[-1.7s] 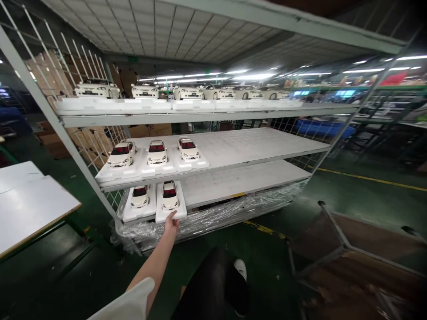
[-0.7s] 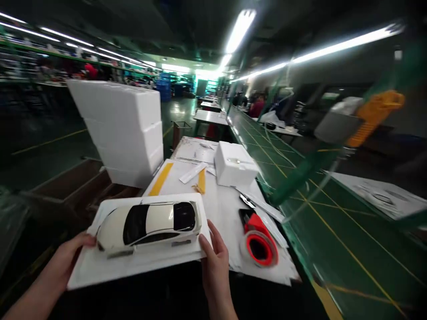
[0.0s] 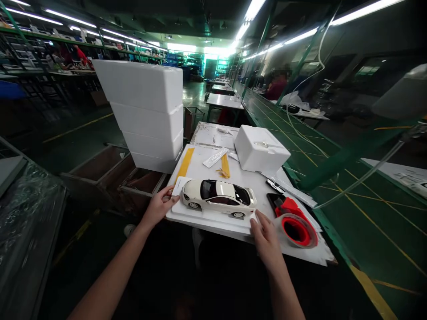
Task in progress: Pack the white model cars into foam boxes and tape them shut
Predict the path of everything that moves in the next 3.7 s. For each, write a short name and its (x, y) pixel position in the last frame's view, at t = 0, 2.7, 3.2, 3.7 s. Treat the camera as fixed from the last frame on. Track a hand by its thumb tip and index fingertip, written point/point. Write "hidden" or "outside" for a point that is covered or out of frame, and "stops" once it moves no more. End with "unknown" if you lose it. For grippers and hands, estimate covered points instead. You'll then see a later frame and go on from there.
right hand: (251, 217)/(252, 208) outside unknown

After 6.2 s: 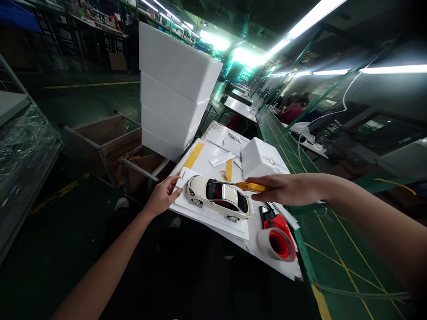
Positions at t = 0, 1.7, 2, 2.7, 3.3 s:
yellow air blow gun: (254, 188) hidden hidden (309, 220) (300, 206)

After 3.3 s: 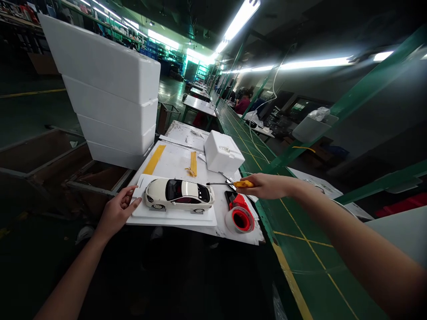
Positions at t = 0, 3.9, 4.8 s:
white sticker backing strip: hidden (181, 123) (149, 253)
left hand: (143, 198)/(139, 189) (145, 195)/(141, 188) (154, 256)/(157, 250)
right hand: (235, 193)/(248, 195) (188, 135)/(187, 137) (165, 279)/(176, 241)

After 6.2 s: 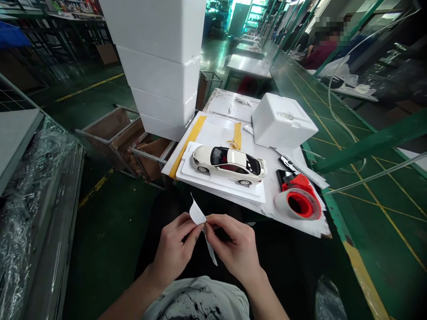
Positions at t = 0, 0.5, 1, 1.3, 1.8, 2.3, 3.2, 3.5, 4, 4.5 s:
white model car on foam base: (227, 166) (227, 166) (227, 166) (227, 166) (227, 166) (227, 165) (215, 165) stops
white sticker backing strip: (202, 224) (201, 218) (202, 221) (202, 221) (197, 220) (188, 240) (168, 240) (187, 256) (184, 215) (189, 209)
left hand: (200, 224)/(211, 223) (192, 213)/(194, 225) (193, 216)/(194, 228) (193, 215)/(193, 227) (187, 214)/(188, 224) (186, 213)/(187, 223) (170, 214)/(166, 229) (199, 226)/(190, 239) (200, 229)/(205, 227) (194, 219)/(196, 219)
right hand: (209, 224)/(204, 225) (234, 202)/(234, 203) (237, 179)/(236, 182) (237, 178)/(236, 181) (251, 180)/(252, 188) (249, 205)/(254, 195) (197, 245)/(193, 228) (211, 223)/(209, 213) (212, 220)/(217, 219) (207, 227)/(209, 225)

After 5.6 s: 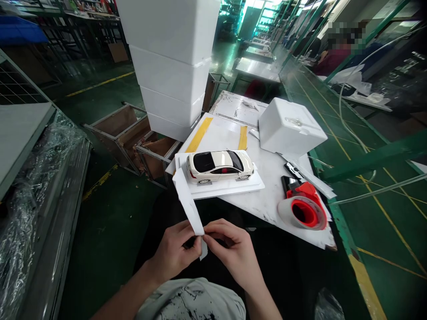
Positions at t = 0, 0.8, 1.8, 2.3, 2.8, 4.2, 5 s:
white sticker backing strip: (191, 212) (198, 208) (177, 202) (176, 203) (180, 206) (187, 188) (252, 143)
left hand: (199, 235)/(209, 237) (202, 233)/(208, 234) (185, 218)/(185, 217) (174, 214)/(172, 213) (176, 213)/(174, 213) (189, 223)/(191, 216) (183, 211)/(171, 188)
right hand: (203, 235)/(199, 232) (204, 234)/(202, 232) (193, 224)/(192, 226) (221, 182)/(220, 186) (220, 179)/(219, 182) (222, 221)/(221, 228) (260, 158)/(257, 159)

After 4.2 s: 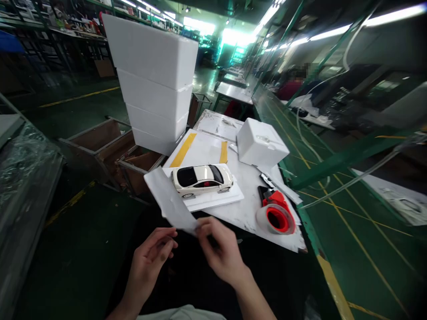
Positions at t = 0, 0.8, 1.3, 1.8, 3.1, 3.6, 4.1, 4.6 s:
white model car on foam base: (202, 180) (199, 181) (204, 183) (202, 183) (202, 183) (202, 183) (204, 207) (200, 208)
white sticker backing strip: (171, 203) (229, 158) (229, 158) (229, 158) hidden hidden hidden hidden
white foam box lid: (152, 52) (152, 52) (152, 52) (152, 52) (209, 147) (210, 172) (210, 172) (204, 173)
left hand: (172, 239)/(175, 231) (166, 227)/(155, 203) (168, 203)/(152, 177) (132, 177)/(126, 167) (168, 150)/(158, 133) (170, 176)/(159, 158) (166, 184)/(160, 170) (166, 181)/(163, 176)
right hand: (204, 233)/(203, 240) (237, 171)/(235, 171) (238, 204)/(239, 198) (232, 158)/(238, 144) unknown

